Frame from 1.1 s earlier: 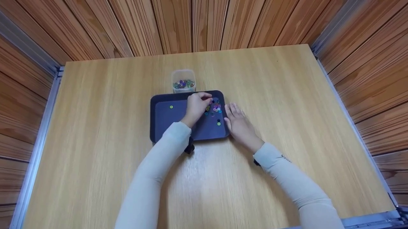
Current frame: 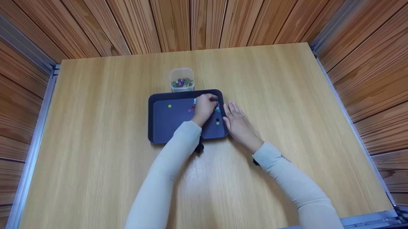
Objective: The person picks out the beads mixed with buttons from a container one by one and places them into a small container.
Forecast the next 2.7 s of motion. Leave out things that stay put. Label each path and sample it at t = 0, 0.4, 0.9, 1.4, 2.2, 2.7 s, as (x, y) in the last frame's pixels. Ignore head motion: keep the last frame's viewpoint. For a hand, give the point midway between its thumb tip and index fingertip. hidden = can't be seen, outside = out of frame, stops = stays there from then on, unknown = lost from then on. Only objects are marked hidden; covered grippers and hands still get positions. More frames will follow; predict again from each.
small dark bead: hidden (219, 102) (218, 99) (206, 88) (183, 76) hidden
left hand: (221, 100) (222, 102) (221, 98) (207, 88) (187, 78) (184, 76)

